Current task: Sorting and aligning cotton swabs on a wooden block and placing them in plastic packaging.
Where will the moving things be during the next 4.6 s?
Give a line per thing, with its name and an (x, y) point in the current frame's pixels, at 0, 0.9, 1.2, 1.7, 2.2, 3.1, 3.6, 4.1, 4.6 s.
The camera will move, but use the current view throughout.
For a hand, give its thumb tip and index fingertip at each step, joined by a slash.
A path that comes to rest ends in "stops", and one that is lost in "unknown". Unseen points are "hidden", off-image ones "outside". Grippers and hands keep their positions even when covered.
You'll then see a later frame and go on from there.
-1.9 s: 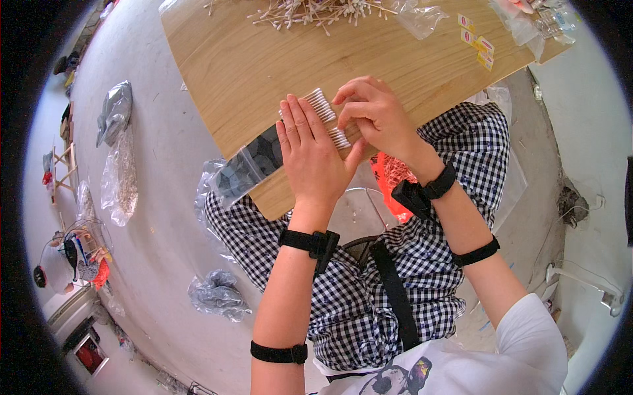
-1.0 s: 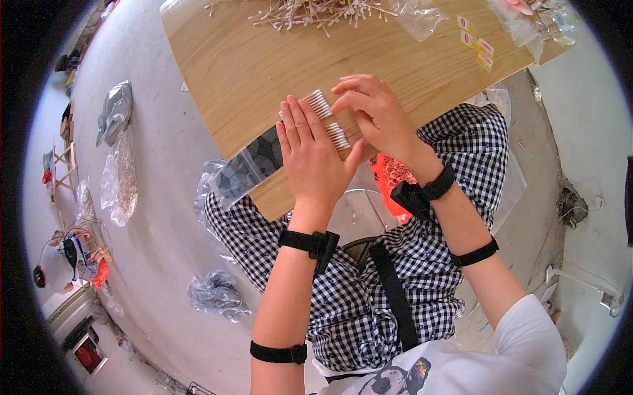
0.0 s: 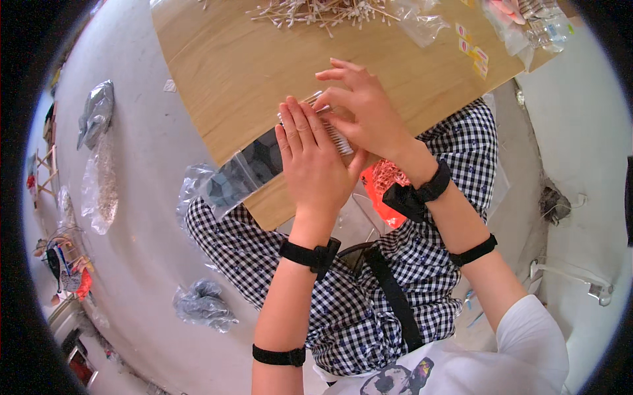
bunch of cotton swabs: (337, 139) (306, 149) (276, 152) (270, 157) (267, 159) (241, 178) stops
bunch of cotton swabs: (314, 103) (316, 76) stops
small clear plastic bag: (229, 186) (229, 186) (229, 186) (251, 171) (256, 170) (245, 170) (239, 170) (236, 174) (235, 177)
yellow paper label: (480, 69) (480, 69) (480, 69) (480, 69) (480, 69) (480, 69) (490, 57) (456, 77) (357, 115)
left hand: (362, 144)/(304, 103) (215, 159)/(225, 122) (237, 147)/(242, 112) (262, 188)/(237, 154) (264, 186)/(243, 152) (268, 179)/(238, 149) (244, 162)/(231, 157) (217, 160)/(215, 160) (213, 162)/(212, 162)
right hand: (328, 111)/(324, 107) (306, 113)/(295, 82) (272, 131)/(251, 102) (265, 126)/(245, 102) (261, 128)/(238, 105) (235, 141)/(211, 115) (475, 66)/(485, 49) (415, 143)/(408, 111) (351, 155)/(366, 113)

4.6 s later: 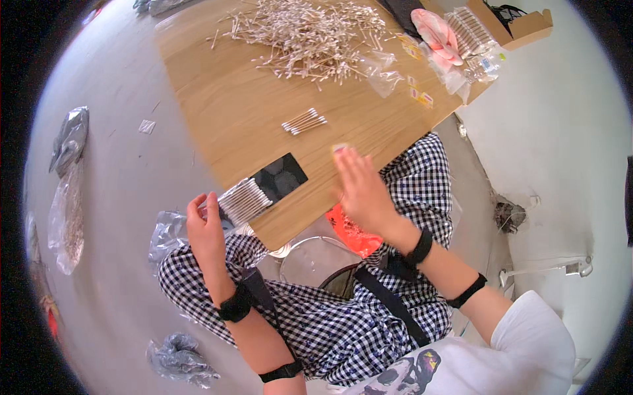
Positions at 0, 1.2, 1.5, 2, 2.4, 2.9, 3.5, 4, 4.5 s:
small clear plastic bag: (226, 212) (236, 206) (239, 203) (238, 203) (235, 204) stops
yellow paper label: (340, 151) (313, 177) (284, 173) (273, 175) (277, 171) (278, 174) (270, 180) (264, 181) (255, 190)
left hand: (210, 194)/(203, 197) (216, 186)/(223, 199) (219, 183)/(227, 199) (223, 183)/(224, 196) (240, 185)/(222, 192) (220, 197)/(213, 198) (240, 196)/(231, 201) stops
right hand: (333, 188)/(343, 153) (314, 178)/(320, 172) (289, 168)/(295, 162) (278, 168)/(286, 160) (283, 165)/(291, 156) (283, 169)/(290, 159) (273, 173)/(282, 170) (266, 171)/(276, 171) (259, 183)/(270, 182)

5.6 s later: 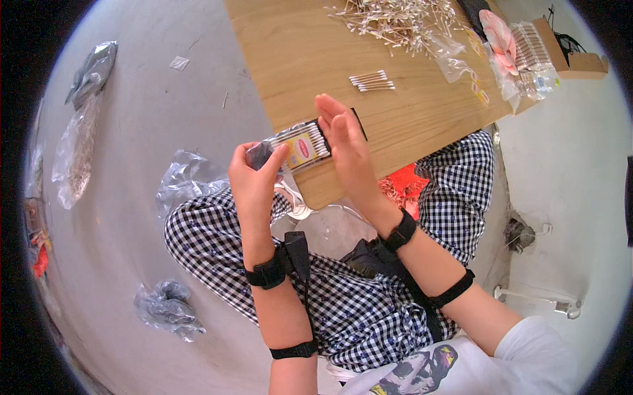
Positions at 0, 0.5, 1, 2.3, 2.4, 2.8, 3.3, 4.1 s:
bunch of cotton swabs: (372, 81) (363, 84) (382, 103) (381, 99) (379, 100) (369, 102) (388, 102) (373, 103)
small clear plastic bag: (273, 153) (290, 156) stops
single cotton swab: hidden hidden hidden (289, 103) (280, 98) (308, 77) hidden hidden
left hand: (284, 142)/(266, 145) (251, 142)/(226, 138) (388, 82)/(388, 63) (300, 78)/(275, 73) (283, 78)/(257, 75) (310, 82)/(293, 70) (374, 109)/(377, 93) (350, 113)/(351, 107)
right hand: (343, 113)/(322, 101) (359, 101)/(362, 68) (381, 113)/(376, 101) (378, 108)/(372, 92) (375, 102)/(369, 79) (371, 103)/(361, 90) (393, 107)/(391, 90) (404, 96)/(401, 95)

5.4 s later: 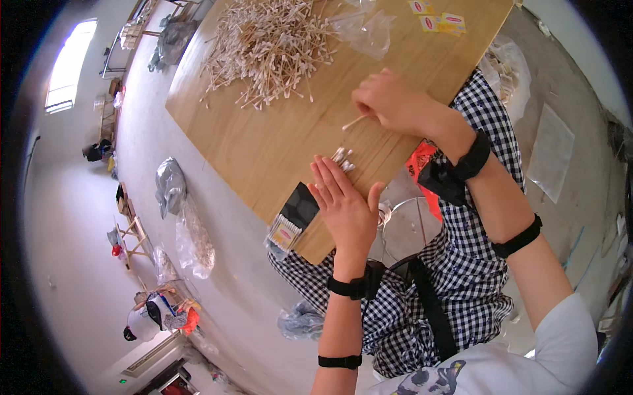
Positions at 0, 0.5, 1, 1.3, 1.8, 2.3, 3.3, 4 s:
bunch of cotton swabs: (341, 160) (346, 167) (327, 143) (335, 155) (330, 160) (327, 161) (339, 152) (341, 150)
left hand: (379, 182)/(324, 160) (389, 186)/(329, 169) (362, 150)/(303, 132) (375, 172)/(316, 150) (329, 166)/(284, 155) (268, 189)/(267, 163) (379, 160)/(318, 147) (380, 159)/(318, 146)
right hand: (366, 114)/(364, 113) (348, 119)/(338, 113) (347, 111)/(340, 100) (347, 115)/(336, 103) (332, 103)/(327, 97) (324, 116)/(315, 108) (369, 136)/(363, 146) (370, 131)/(359, 142)

